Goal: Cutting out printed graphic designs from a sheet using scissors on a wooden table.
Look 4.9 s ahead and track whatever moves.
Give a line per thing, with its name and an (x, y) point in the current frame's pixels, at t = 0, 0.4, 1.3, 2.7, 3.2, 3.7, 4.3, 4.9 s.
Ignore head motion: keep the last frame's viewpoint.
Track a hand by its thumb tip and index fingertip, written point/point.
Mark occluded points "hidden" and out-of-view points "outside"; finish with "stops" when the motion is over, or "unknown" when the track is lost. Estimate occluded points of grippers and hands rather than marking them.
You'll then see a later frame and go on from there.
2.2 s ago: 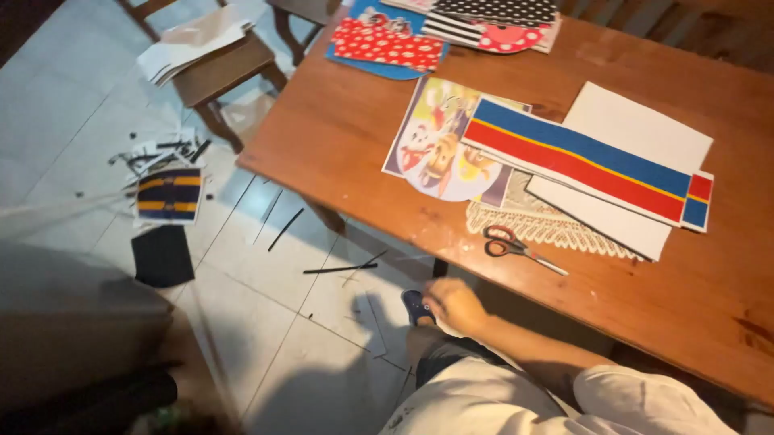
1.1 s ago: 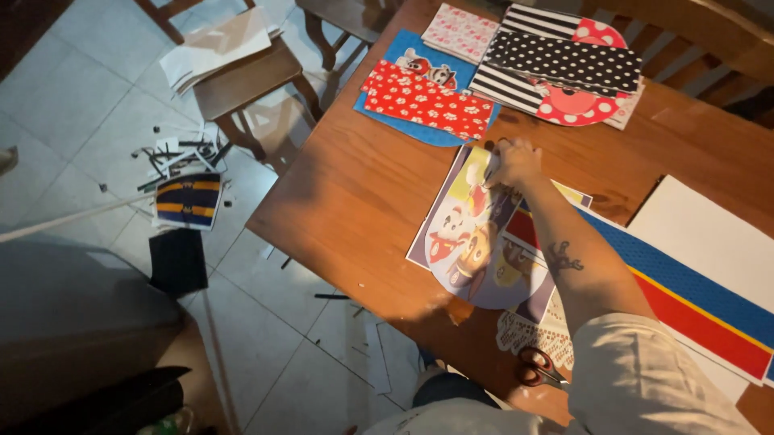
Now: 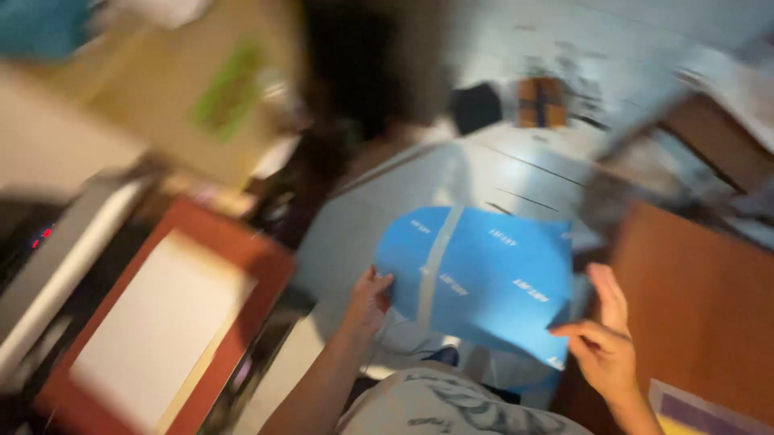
rounded cartoon print panel with blue back: (478, 280) (335, 289) (273, 298) (269, 288) hidden hidden hidden hidden
left hand: (395, 277)/(394, 262) (296, 330)/(287, 320) (223, 341)/(216, 352) (213, 346)/(215, 353) unknown
right hand: (568, 337)/(554, 336) (414, 283)/(406, 276) (306, 238)/(307, 235) (347, 265)/(345, 260) (505, 356)/(505, 350) outside outside outside

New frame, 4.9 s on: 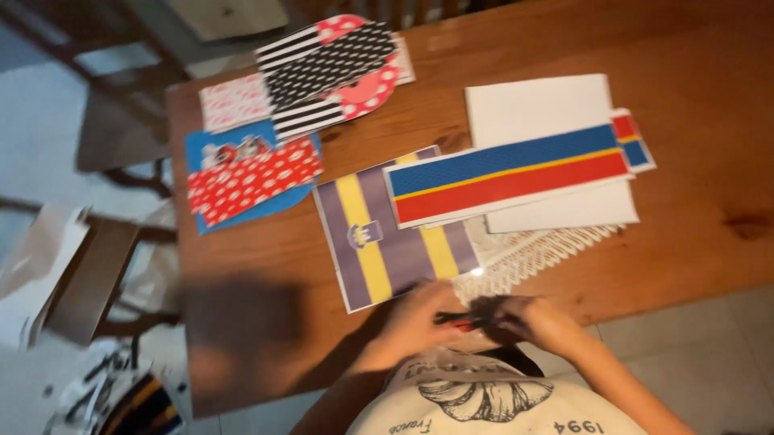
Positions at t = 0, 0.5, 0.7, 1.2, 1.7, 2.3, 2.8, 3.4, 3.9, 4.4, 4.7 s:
black and red scissors: (474, 320) (507, 291) (540, 293) (630, 142) (740, 159) (712, 298) (704, 315) (688, 305) (682, 307) (701, 312) (705, 307)
blue, yellow and red striped strip: (508, 173) (508, 173) (508, 173) (508, 173) (530, 172) (504, 186) (462, 218) (464, 223) (473, 228) (488, 242) (489, 243)
left hand: (448, 331)/(450, 293) (504, 265)/(504, 291) (526, 269)/(534, 287) (525, 287)/(523, 280) (569, 250)/(578, 235) (562, 235)/(537, 192) (535, 273)/(513, 242) (538, 279)/(494, 241) (550, 287)/(531, 271) (562, 296)/(514, 251) (561, 300)/(515, 246)
right hand: (502, 325)/(499, 317) (504, 318)/(492, 308) (511, 317)/(508, 316) (618, 167)/(635, 167) (617, 188)/(633, 187) (630, 321)/(616, 302) (624, 340)/(625, 324) (607, 331)/(627, 330) (596, 321)/(630, 333) (611, 315)/(636, 336) (613, 315)/(638, 328)

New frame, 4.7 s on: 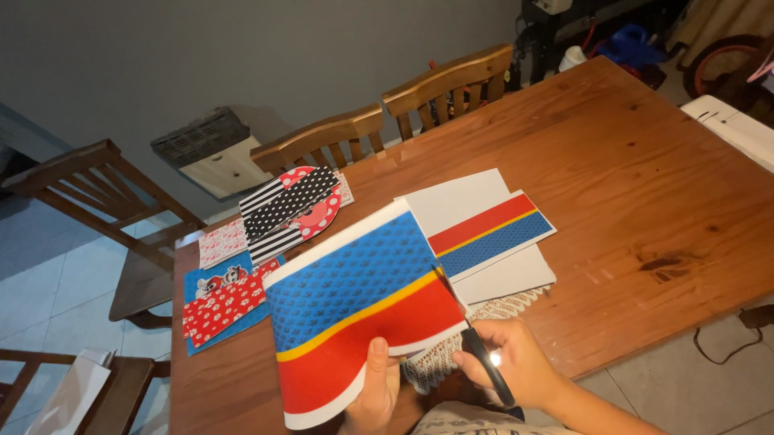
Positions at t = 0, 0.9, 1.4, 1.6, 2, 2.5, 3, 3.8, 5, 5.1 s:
black and red scissors: (467, 329) (478, 323) (483, 322) (483, 321) (488, 320) (491, 319) (496, 314) (488, 349) stops
blue, yellow and red striped strip: (360, 312) (373, 320) (381, 327) (381, 328) (389, 335) (391, 336) (397, 340) (305, 317) (311, 324) (315, 325)
left hand: (380, 343)/(340, 307) (395, 350)/(358, 315) (397, 354)/(349, 327) (398, 357)/(355, 327) (406, 361)/(366, 335) (407, 363)/(366, 341) (410, 364)/(384, 345) (311, 349)/(274, 295) (311, 358)/(282, 302) (312, 358)/(287, 305)
right hand: (453, 355)/(479, 363) (463, 345)/(450, 342) (455, 350)/(445, 325) (452, 351)/(444, 328) (457, 343)/(448, 330) (457, 342)/(452, 329) (460, 340)/(456, 328) (492, 408)/(485, 390) (493, 405)/(540, 386) (494, 403)/(539, 389)

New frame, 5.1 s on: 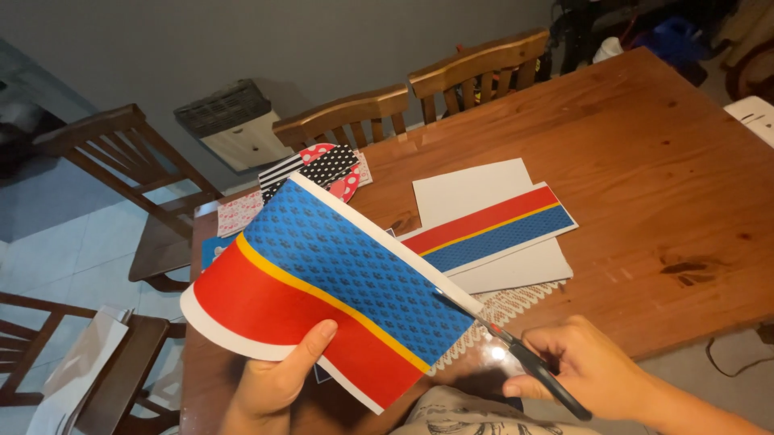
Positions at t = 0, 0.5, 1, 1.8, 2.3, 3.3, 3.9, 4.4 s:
black and red scissors: (503, 337) (504, 336) (500, 334) (494, 327) (489, 323) (493, 319) (499, 311) (491, 310)
blue, yellow and red striped strip: (329, 298) (342, 308) (351, 312) (370, 316) (379, 321) (386, 291) (368, 276) (366, 288)
left hand: (327, 328)/(305, 275) (346, 340)/(320, 283) (353, 346)/(331, 288) (369, 350)/(349, 312) (379, 354)/(361, 321) (309, 276)/(324, 232) (335, 290)/(322, 257) (339, 301)/(322, 263)
right hand: (503, 389)/(550, 379) (500, 383)/(542, 376) (498, 373)/(537, 370) (490, 370)/(531, 362) (498, 376)/(527, 363) (496, 345)/(530, 344) (491, 336)/(520, 342) (489, 342)/(523, 345)

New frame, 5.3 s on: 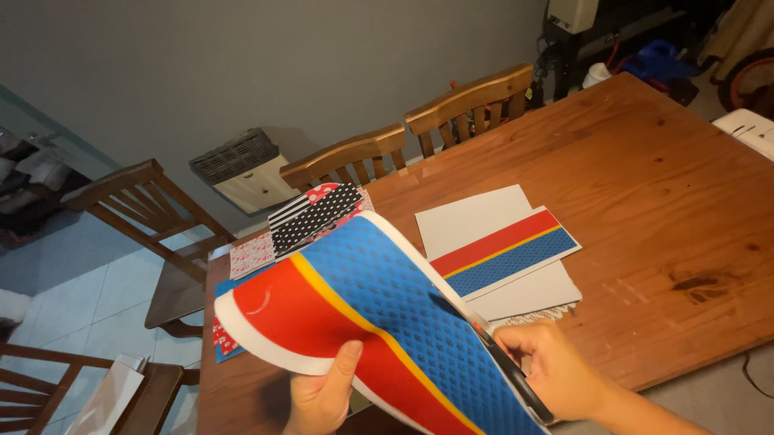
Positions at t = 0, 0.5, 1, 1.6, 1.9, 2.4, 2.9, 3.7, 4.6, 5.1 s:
black and red scissors: (485, 337) (490, 338) (503, 339) (492, 317) (497, 328) (498, 334) (496, 335) (501, 342) (496, 332) (496, 334)
blue, yellow and red striped strip: (377, 330) (395, 336) (394, 336) (347, 280) (325, 278) (333, 295) (345, 309) (352, 309) (363, 305) (357, 296)
left hand: (357, 346)/(337, 302) (371, 351)/(357, 306) (375, 363)/(348, 314) (299, 285)/(293, 245) (319, 309)/(297, 267) (320, 323)/(288, 274) (335, 333)/(323, 296) (362, 350)/(358, 313) (347, 372)/(347, 324) (329, 312)/(311, 285)
right hand: (489, 369)/(522, 374) (482, 369)/(513, 372) (490, 355)/(517, 364) (486, 343)/(520, 342) (499, 348)/(518, 350) (501, 352)/(530, 358) (497, 359)/(527, 363) (494, 369)/(525, 370) (501, 352)/(532, 359) (490, 352)/(516, 362)

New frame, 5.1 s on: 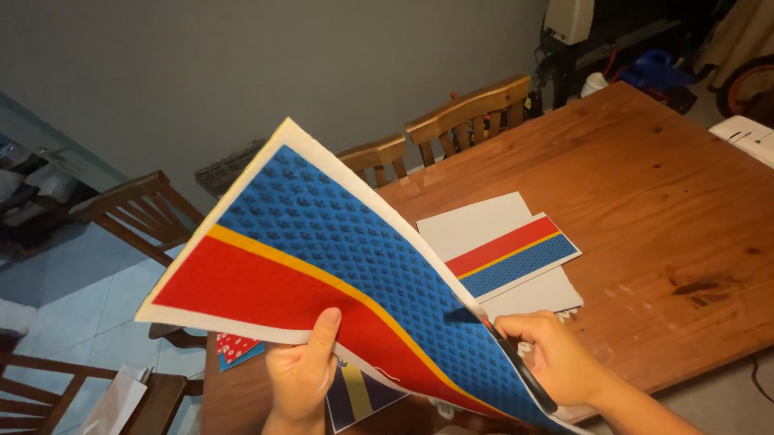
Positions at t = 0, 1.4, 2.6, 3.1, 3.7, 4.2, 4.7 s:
blue, yellow and red striped strip: (360, 298) (375, 315) (395, 328) (403, 330) (403, 336) (404, 332) (413, 334)
left hand: (332, 314)/(316, 288) (361, 338)/(352, 316) (384, 353)/(376, 324) (391, 361)/(384, 339) (373, 340)/(355, 317) (373, 337)/(354, 309) (386, 341)/(371, 316)
right hand: (490, 353)/(516, 363) (497, 362)/(521, 368) (493, 366)/(520, 378) (506, 360)/(523, 368) (480, 361)/(497, 369) (489, 358)/(516, 367) (494, 354)/(511, 362)

